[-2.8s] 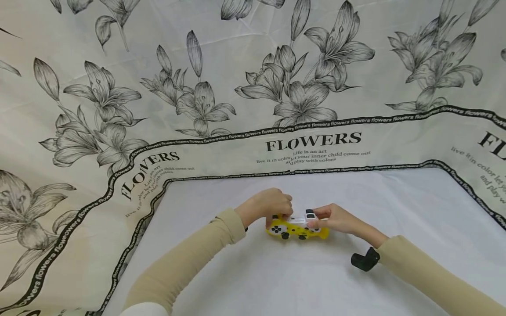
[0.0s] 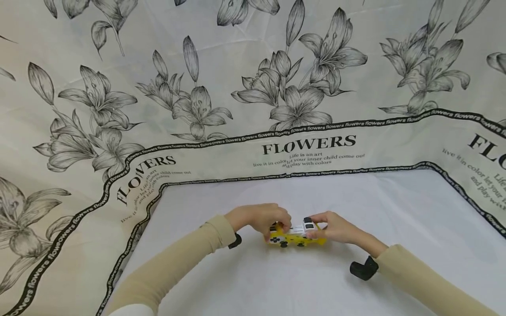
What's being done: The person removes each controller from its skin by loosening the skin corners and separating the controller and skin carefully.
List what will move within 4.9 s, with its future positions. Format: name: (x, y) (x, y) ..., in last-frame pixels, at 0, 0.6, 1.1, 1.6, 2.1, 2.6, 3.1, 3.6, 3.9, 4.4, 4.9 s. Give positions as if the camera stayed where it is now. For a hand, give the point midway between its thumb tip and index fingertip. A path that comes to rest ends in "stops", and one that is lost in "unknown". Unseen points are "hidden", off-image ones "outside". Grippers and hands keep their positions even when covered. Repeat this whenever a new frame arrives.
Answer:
white game controller: (297, 232) (298, 233) (296, 232) (293, 230) (292, 228) (292, 227) (292, 226) (291, 225) (291, 224) stops
left hand: (283, 236) (282, 237) (278, 234) (278, 233) (275, 231) (274, 230) (272, 230) (270, 232) (270, 232) (269, 234) (270, 236)
right hand: (312, 227) (312, 230) (310, 228) (311, 223) (310, 221) (310, 220) (310, 218) (310, 218) (311, 217) stops

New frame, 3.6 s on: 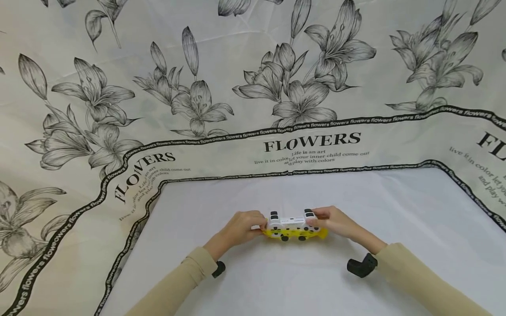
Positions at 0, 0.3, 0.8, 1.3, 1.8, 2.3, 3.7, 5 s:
left hand: (272, 231) (271, 231) (271, 234) (272, 235) (273, 232) (272, 232) (283, 212) (279, 209)
right hand: (313, 218) (314, 216) (312, 214) (312, 213) (312, 214) (312, 216) (313, 212) (321, 209)

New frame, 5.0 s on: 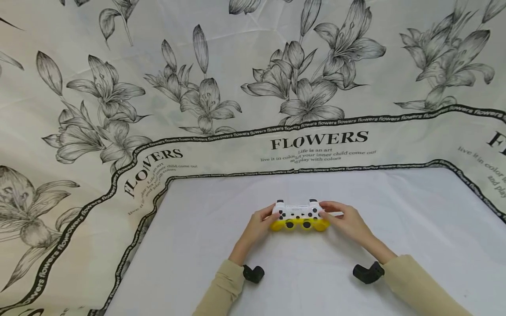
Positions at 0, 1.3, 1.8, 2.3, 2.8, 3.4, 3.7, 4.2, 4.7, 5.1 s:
right hand: (327, 207) (318, 222) (317, 222) (317, 222) (316, 221) (317, 226) (317, 227) (316, 223) (316, 228) (317, 229)

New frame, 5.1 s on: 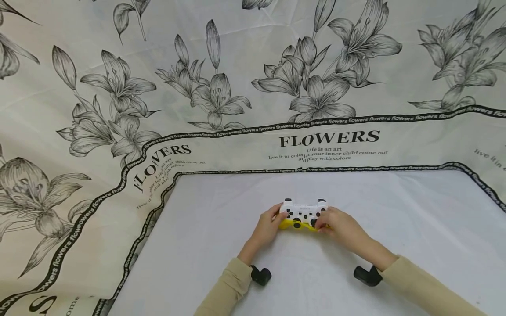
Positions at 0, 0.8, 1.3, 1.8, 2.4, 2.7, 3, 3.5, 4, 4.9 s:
yellow silicone controller skin: (304, 226) (305, 224) (302, 224) (291, 225) (291, 225) (290, 225) (290, 225) (290, 226) (291, 227) (306, 229)
right hand: (325, 230) (324, 228) (313, 223) (306, 222) (306, 224) (306, 224) (307, 225) (305, 229) (305, 230) (328, 216)

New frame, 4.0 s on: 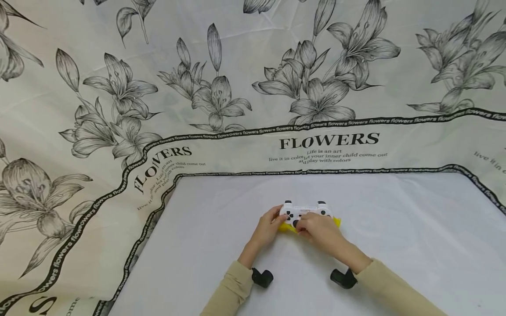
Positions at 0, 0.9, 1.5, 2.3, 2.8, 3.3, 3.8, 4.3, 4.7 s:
yellow silicone controller skin: (291, 228) (306, 230) (306, 232) (306, 231) (306, 233) (306, 232) (306, 230) (306, 234) (306, 235)
left hand: (294, 209) (293, 214) (290, 219) (288, 221) (287, 220) (287, 218) (285, 219) stops
right hand: (305, 232) (328, 218) (340, 218) (340, 225) (340, 226) (340, 223) (339, 224) (342, 228) (343, 231)

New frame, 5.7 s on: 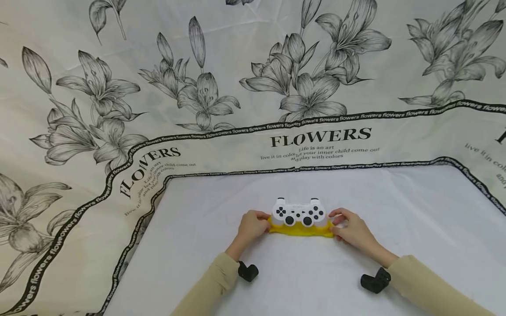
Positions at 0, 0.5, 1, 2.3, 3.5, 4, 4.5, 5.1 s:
white game controller: (299, 213) (298, 213) (298, 209) (295, 203) (291, 204) stops
yellow silicone controller skin: (300, 231) (300, 231) (300, 228) (296, 215) (293, 215) stops
right hand: (336, 225) (336, 225) (336, 225) (328, 214) (326, 218) (327, 221) (323, 217) (323, 218)

